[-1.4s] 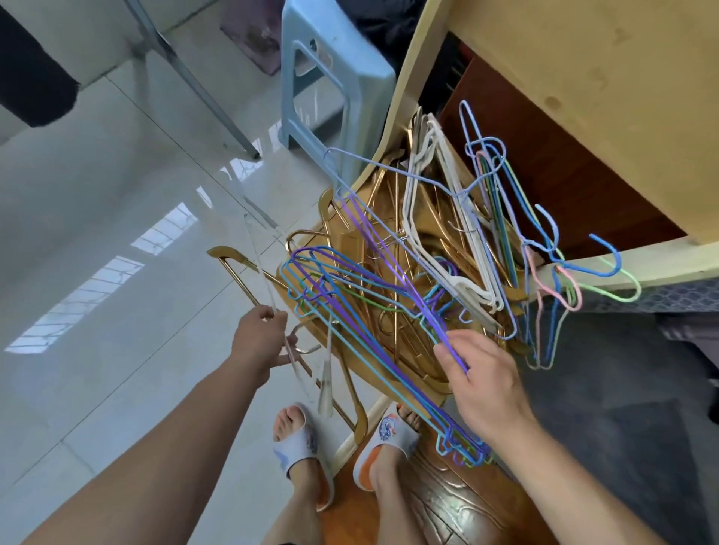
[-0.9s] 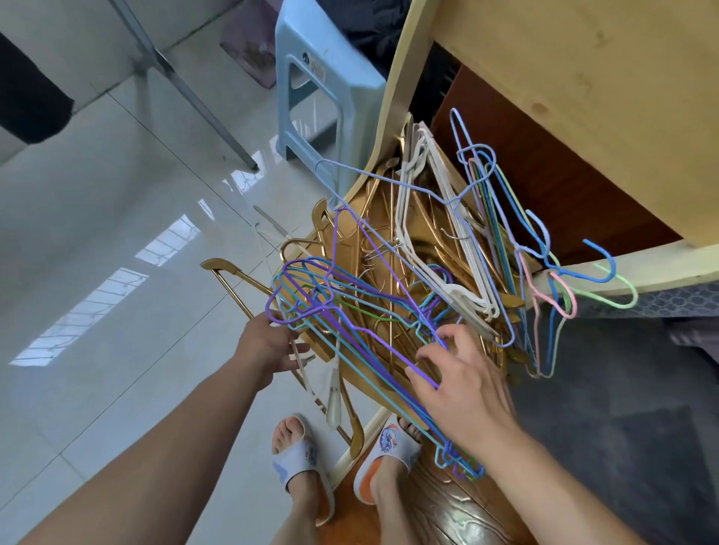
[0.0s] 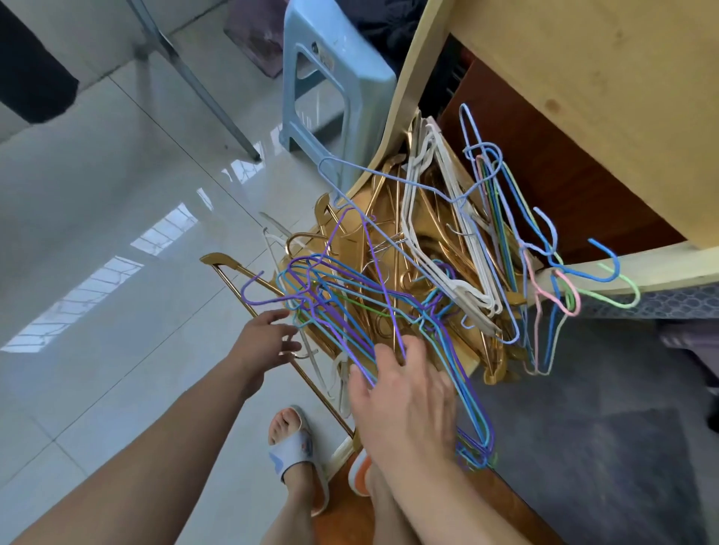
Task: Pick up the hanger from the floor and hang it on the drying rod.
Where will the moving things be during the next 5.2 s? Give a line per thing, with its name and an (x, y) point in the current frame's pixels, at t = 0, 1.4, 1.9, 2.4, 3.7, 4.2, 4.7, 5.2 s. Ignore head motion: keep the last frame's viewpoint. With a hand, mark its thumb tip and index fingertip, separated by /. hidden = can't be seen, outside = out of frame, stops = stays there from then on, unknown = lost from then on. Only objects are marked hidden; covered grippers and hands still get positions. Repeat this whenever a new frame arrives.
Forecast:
light purple wire hanger: (343, 298) (249, 263) (268, 271) (273, 256) (272, 247) (275, 230) (271, 230) (277, 254)
pale lavender-blue wire hanger: (433, 228) (433, 228) (433, 228) (433, 228) (433, 228) (433, 228) (415, 209) (417, 208)
left hand: (290, 333)/(293, 315) (220, 268)/(235, 248) (241, 281)/(253, 282) (239, 264)/(256, 262) (269, 296)/(259, 229) (251, 292)/(267, 250) (247, 288)/(263, 263) (282, 293)/(277, 273)
right hand: (356, 374)/(375, 370) (182, 315)/(201, 318) (229, 320)/(229, 327) (205, 318)/(228, 318) (313, 385)/(328, 390) (370, 264)/(366, 260) (374, 205)/(372, 203) (380, 212)/(368, 212)

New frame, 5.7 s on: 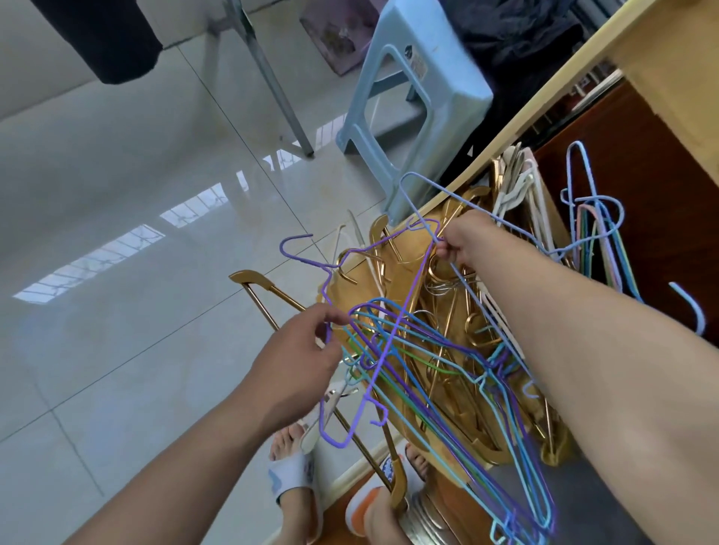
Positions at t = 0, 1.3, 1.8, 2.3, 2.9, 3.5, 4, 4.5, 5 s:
light purple wire hanger: (368, 309) (379, 291) (447, 262) (516, 137) (474, 218) (349, 295) (343, 262) (348, 295) (377, 312)
pale lavender-blue wire hanger: (494, 249) (500, 240) (510, 236) (521, 233) (503, 231) (507, 260) (540, 243) (528, 249) (527, 247)
left hand: (335, 333)/(354, 319) (353, 302)/(374, 282) (441, 248)/(455, 244) (470, 120)/(472, 133) (429, 191)/(437, 206) (287, 368)/(292, 310) (258, 293)/(275, 269) (287, 338)/(310, 319) (328, 375)/(350, 353)

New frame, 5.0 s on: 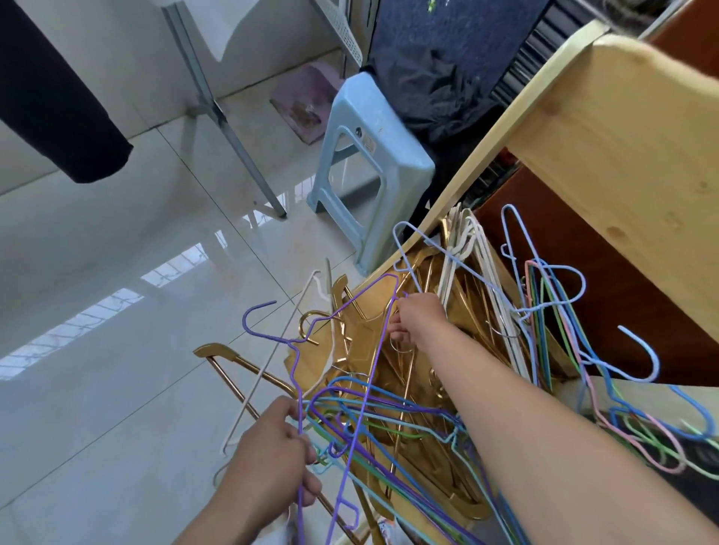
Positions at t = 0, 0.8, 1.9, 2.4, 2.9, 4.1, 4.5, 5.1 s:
light purple wire hanger: (335, 376) (289, 392) (176, 526) outside hidden hidden hidden hidden
pale lavender-blue wire hanger: (477, 298) (481, 319) (518, 367) outside hidden hidden hidden hidden
left hand: (288, 447)/(309, 421) (221, 465)/(243, 443) outside unknown
right hand: (408, 310)/(399, 306) (408, 310)/(396, 305) (548, 489)/(531, 485) outside unknown

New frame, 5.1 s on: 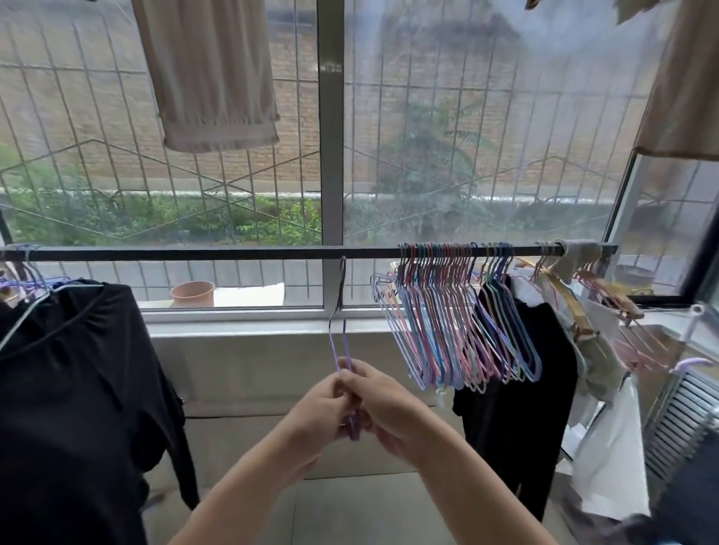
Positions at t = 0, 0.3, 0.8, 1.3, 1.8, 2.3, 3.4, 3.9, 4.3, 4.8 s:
light purple wire hanger: (343, 343) (360, 345) (381, 293) (399, 306) hidden hidden hidden hidden hidden hidden
left hand: (362, 395)/(372, 393) (332, 396)/(338, 390) (263, 392)/(271, 390) (301, 427)/(311, 427) outside outside outside outside outside outside
right hand: (338, 373)/(327, 374) (378, 371)/(365, 374) (397, 317)/(388, 314) (415, 355)/(418, 350) outside unknown

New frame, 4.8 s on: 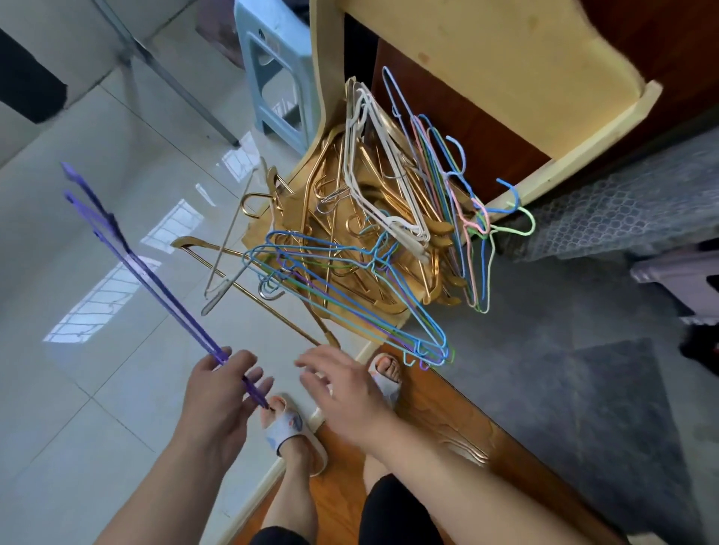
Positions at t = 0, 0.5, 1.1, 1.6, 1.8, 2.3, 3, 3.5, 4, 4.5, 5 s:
dark purple wire hanger: (152, 281) (134, 321) (138, 328) (117, 335) (61, 357) outside hidden hidden hidden hidden hidden
teal wire hanger: (354, 294) (355, 295) (351, 297) (330, 306) (298, 293) outside hidden hidden hidden hidden hidden
left hand: (257, 359)/(244, 349) (200, 406)/(190, 401) (197, 412)/(181, 408) (196, 423)/(184, 419) (171, 441)/(159, 443) outside unknown
right hand: (310, 369)/(297, 362) (444, 327)/(439, 322) (433, 342)/(431, 346) (418, 368)/(409, 377) (398, 359)/(389, 368) outside unknown

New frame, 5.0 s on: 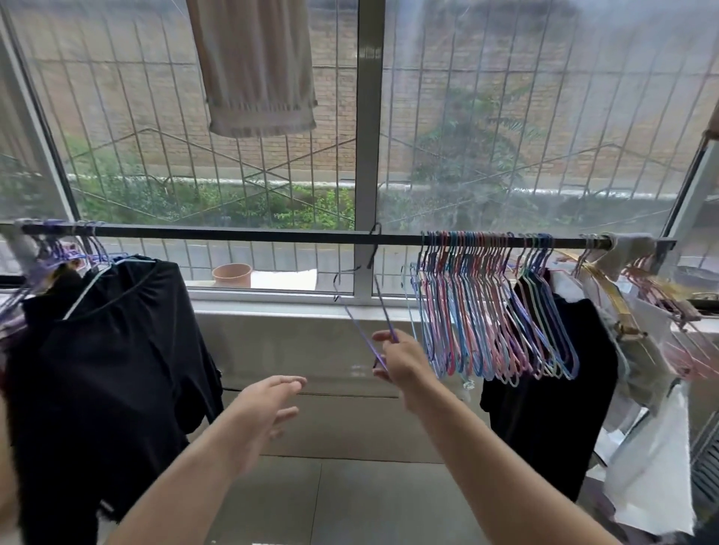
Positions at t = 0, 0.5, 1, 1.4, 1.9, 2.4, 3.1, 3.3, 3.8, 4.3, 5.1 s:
dark purple wire hanger: (371, 315) (420, 302) (422, 309) hidden hidden hidden hidden hidden hidden hidden hidden
left hand: (297, 383)/(310, 382) (282, 392)/(295, 387) (306, 440)/(320, 436) outside outside outside outside outside unknown
right hand: (391, 343)/(373, 339) (421, 318)/(410, 338) (421, 390)/(436, 360) outside unknown

